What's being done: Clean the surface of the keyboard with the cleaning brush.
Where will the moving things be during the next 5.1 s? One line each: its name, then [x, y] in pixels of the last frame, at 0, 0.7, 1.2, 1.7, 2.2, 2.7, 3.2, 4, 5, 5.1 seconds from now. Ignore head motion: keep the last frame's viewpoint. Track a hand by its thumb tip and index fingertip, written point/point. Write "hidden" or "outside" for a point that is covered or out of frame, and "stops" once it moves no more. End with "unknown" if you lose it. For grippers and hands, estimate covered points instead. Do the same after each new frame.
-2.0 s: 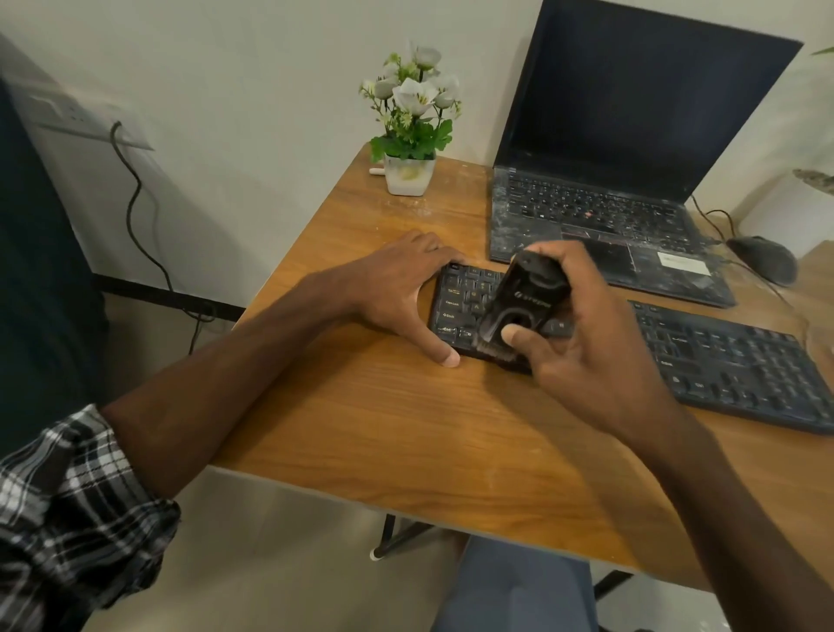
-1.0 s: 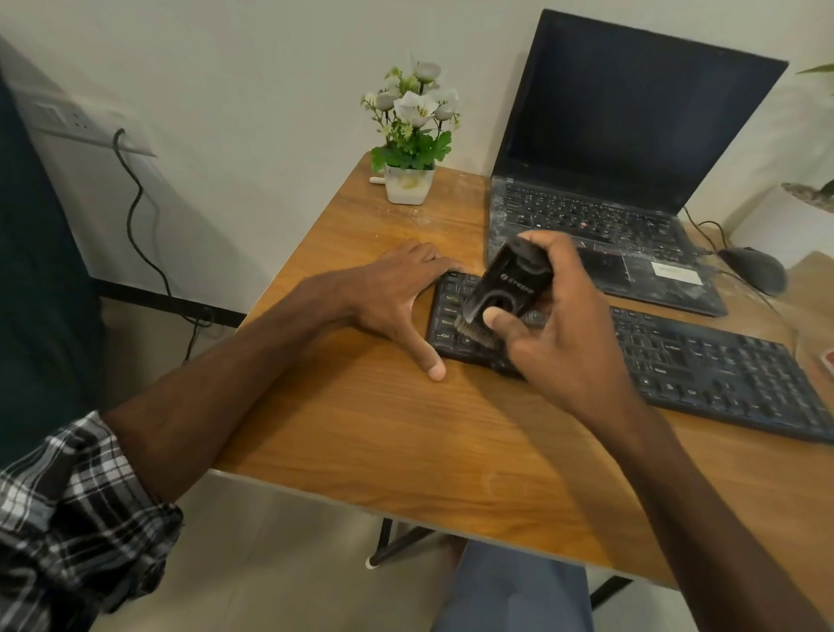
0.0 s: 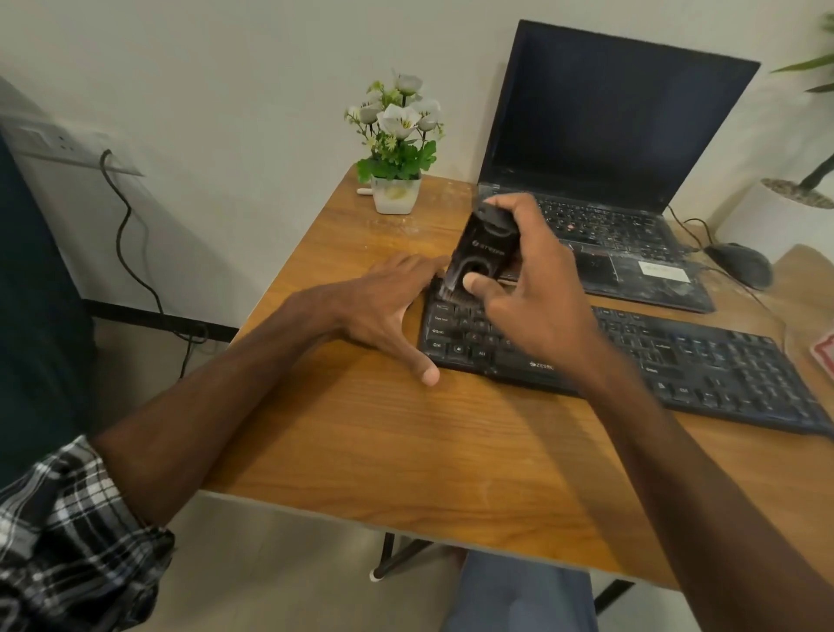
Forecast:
black cleaning brush: [482, 253] [504, 258] [528, 313] [605, 325] [721, 351] [702, 351] outside [817, 389] [773, 445] [782, 451]
left hand: [438, 375]/[456, 268] [442, 371]/[451, 275] [443, 371]/[449, 277] [445, 372]/[450, 275] [462, 382]/[462, 278] [594, 399]/[557, 286] [635, 404]/[609, 301] [643, 404]/[604, 301] [729, 432]/[744, 394] [739, 428]/[751, 401]
right hand: [467, 283]/[482, 212] [487, 288]/[503, 221] [510, 344]/[524, 275] [580, 351]/[609, 285] [695, 375]/[732, 306] [673, 377]/[709, 308] [821, 385]/outside [779, 418]/[823, 354] [809, 439]/[757, 412] [827, 438]/[761, 421]

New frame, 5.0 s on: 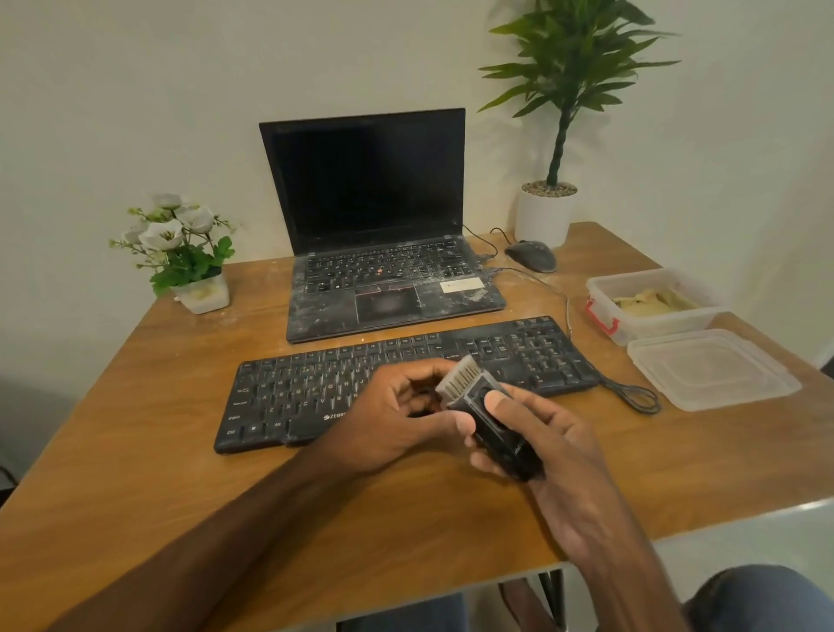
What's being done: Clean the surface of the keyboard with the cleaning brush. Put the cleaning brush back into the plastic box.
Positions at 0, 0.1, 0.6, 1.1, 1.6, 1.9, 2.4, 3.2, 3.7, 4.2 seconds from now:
black cleaning brush: [495, 420] [504, 423] [613, 421] [600, 416] [614, 421] [618, 428] [635, 416] [745, 436] [721, 439] [721, 439]
left hand: [469, 420]/[477, 380] [474, 413]/[485, 385] [561, 385]/[567, 405] [522, 377]/[528, 368] [523, 383]/[524, 383] [524, 385]/[524, 384] [523, 388]/[526, 387] [525, 391]/[526, 392] [526, 395]/[526, 392] [556, 390]/[548, 367]
right hand: [493, 409]/[479, 395] [499, 404]/[473, 404] [586, 367]/[543, 382] [576, 382]/[542, 375] [600, 380]/[565, 370] [607, 382]/[569, 375] [556, 442]/[602, 372] [644, 433]/[744, 402] [645, 432]/[754, 433] [641, 323]/[692, 297]

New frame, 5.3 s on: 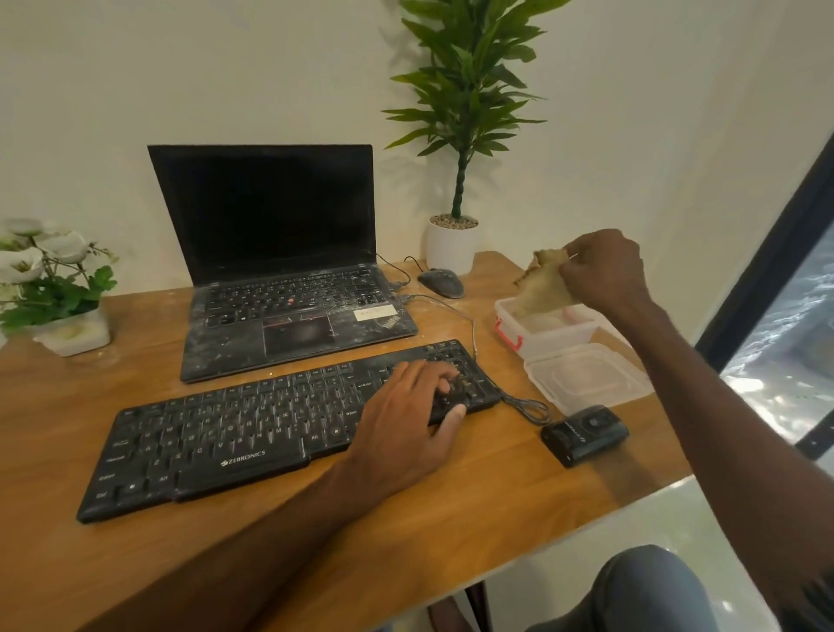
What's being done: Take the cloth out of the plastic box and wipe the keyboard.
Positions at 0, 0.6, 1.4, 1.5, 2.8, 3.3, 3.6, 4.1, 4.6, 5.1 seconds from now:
yellow cloth: [546, 283] [476, 410] [493, 438] [494, 441] [460, 432] [459, 420] [438, 418] [258, 337] [135, 388] [163, 397]
left hand: [464, 405]/[457, 373] [481, 406]/[487, 404] [474, 422]/[494, 422] [478, 425]/[495, 424] [447, 408]/[463, 433] [457, 394]/[464, 414] [441, 416]/[438, 377] [198, 459]/[178, 358] [133, 534]/[82, 364] [134, 520]/[85, 364]
right hand: [571, 264]/[564, 256] [515, 378]/[512, 367] [521, 439]/[519, 419] [508, 448]/[512, 420] [473, 459]/[474, 424] [479, 440]/[483, 416] [424, 438]/[450, 380] [245, 356]/[251, 324] [124, 403]/[112, 392] [177, 398]/[133, 405]

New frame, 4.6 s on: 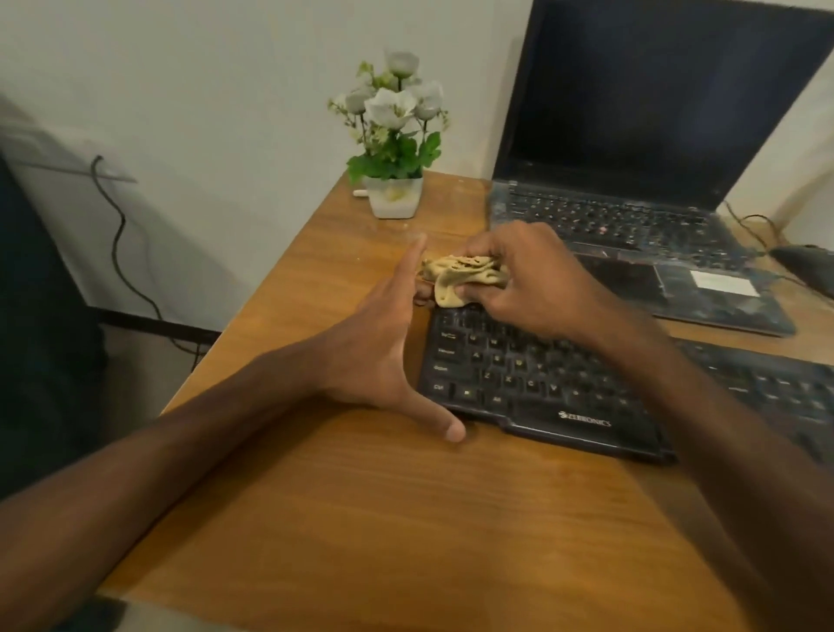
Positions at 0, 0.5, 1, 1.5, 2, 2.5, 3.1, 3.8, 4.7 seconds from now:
yellow cloth: [463, 278] [491, 298] [466, 314] [488, 291] [529, 323] [470, 309] [559, 317] [588, 330] [519, 275]
left hand: [457, 436]/[434, 234] [455, 420]/[431, 234] [460, 421]/[442, 240] [456, 420]/[445, 253] [456, 415]/[457, 282] [456, 416]/[449, 272] [454, 415]/[460, 293] [459, 416]/[460, 291] [462, 419]/[476, 292]
right hand: [455, 290]/[445, 274] [505, 306]/[470, 298] [507, 318]/[440, 317] [510, 287]/[467, 282] [571, 323]/[510, 324] [506, 309]/[446, 301] [590, 306]/[544, 313] [624, 327]/[569, 317] [542, 287]/[508, 265]

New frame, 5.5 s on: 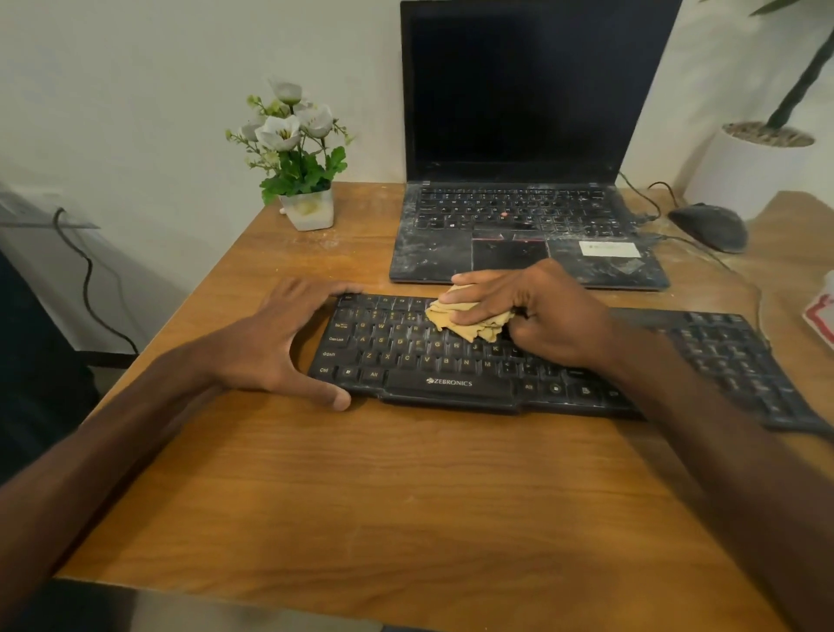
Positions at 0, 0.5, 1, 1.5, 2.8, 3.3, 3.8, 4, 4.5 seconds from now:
yellow cloth: [469, 317] [474, 317] [524, 314] [520, 308] [579, 304] [618, 314] [587, 318] [616, 317] [645, 256]
left hand: [342, 401]/[362, 289] [465, 410]/[462, 281] [466, 409]/[465, 284] [465, 407]/[461, 284] [464, 408]/[463, 287] [463, 406]/[464, 289] [464, 406]/[465, 287] [464, 407]/[465, 286] [515, 423]/[515, 283]
right hand: [516, 321]/[455, 311] [520, 319]/[458, 310] [556, 311]/[512, 308] [558, 311]/[504, 307] [618, 294]/[564, 290] [655, 308]/[610, 322] [645, 319]/[580, 320] [675, 319]/[609, 319] [641, 272]/[635, 236]

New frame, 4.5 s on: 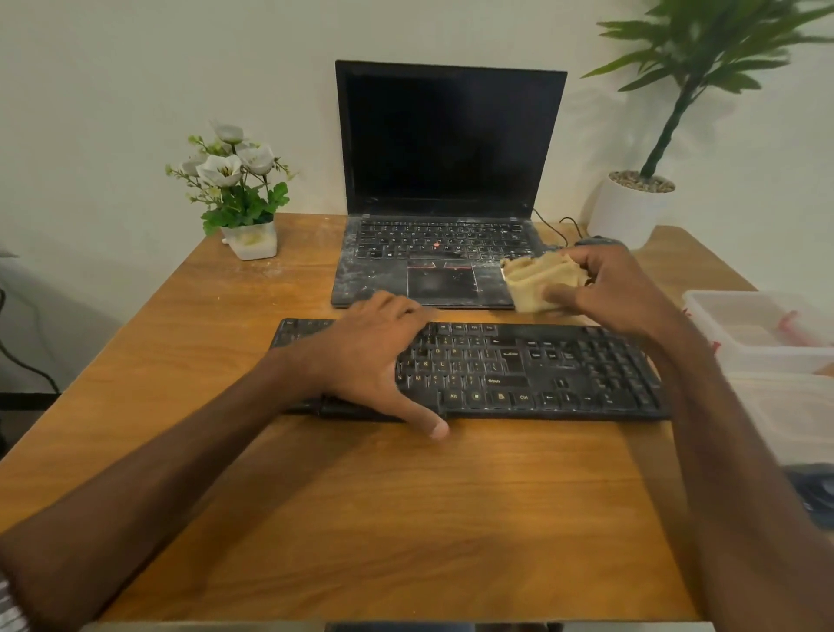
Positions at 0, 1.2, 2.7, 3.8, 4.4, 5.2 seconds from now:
yellow cloth: [543, 280] [558, 314] [594, 316] [641, 320] [639, 309] [631, 300]
left hand: [439, 429]/[440, 305] [525, 425]/[497, 316] stops
right hand: [541, 294]/[535, 263] [543, 312]/[562, 281] [578, 320]/[599, 302] [641, 310]/[646, 295] [649, 302]/[637, 293] [611, 309]/[643, 264]

